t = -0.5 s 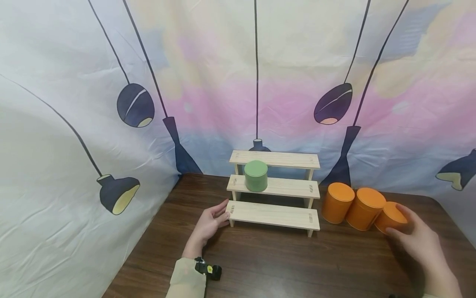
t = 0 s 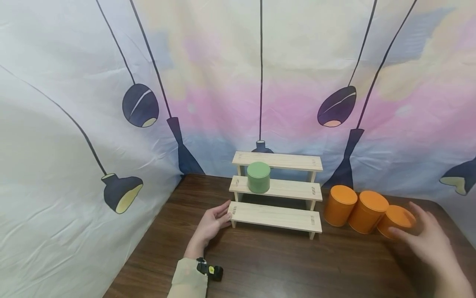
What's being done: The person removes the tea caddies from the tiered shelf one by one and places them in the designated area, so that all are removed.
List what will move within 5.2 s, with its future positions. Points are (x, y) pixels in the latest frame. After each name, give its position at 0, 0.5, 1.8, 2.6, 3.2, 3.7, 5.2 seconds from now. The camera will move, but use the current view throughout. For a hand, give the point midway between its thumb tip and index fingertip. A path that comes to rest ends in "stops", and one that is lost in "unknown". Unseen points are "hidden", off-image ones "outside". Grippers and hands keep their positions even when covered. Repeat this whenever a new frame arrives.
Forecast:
green cylindrical tea caddy: (258, 177) (258, 177) (258, 177) (259, 176) (258, 176) (259, 176) (281, 192)
right hand: (399, 212) (401, 194) (267, 175) (252, 178) (252, 177) (252, 178) (276, 193)

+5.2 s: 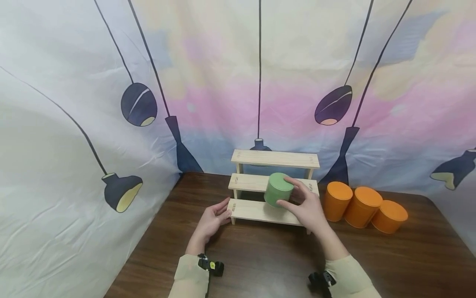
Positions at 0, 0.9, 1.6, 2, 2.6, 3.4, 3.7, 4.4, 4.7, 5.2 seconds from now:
green cylindrical tea caddy: (279, 190) (341, 190) (368, 187) (402, 187) (425, 195) (437, 208) (432, 217) (423, 224) stops
right hand: (275, 190) (342, 191) (370, 188) (405, 190) (426, 198) (441, 208) (437, 217) (426, 223) (425, 225) (422, 222)

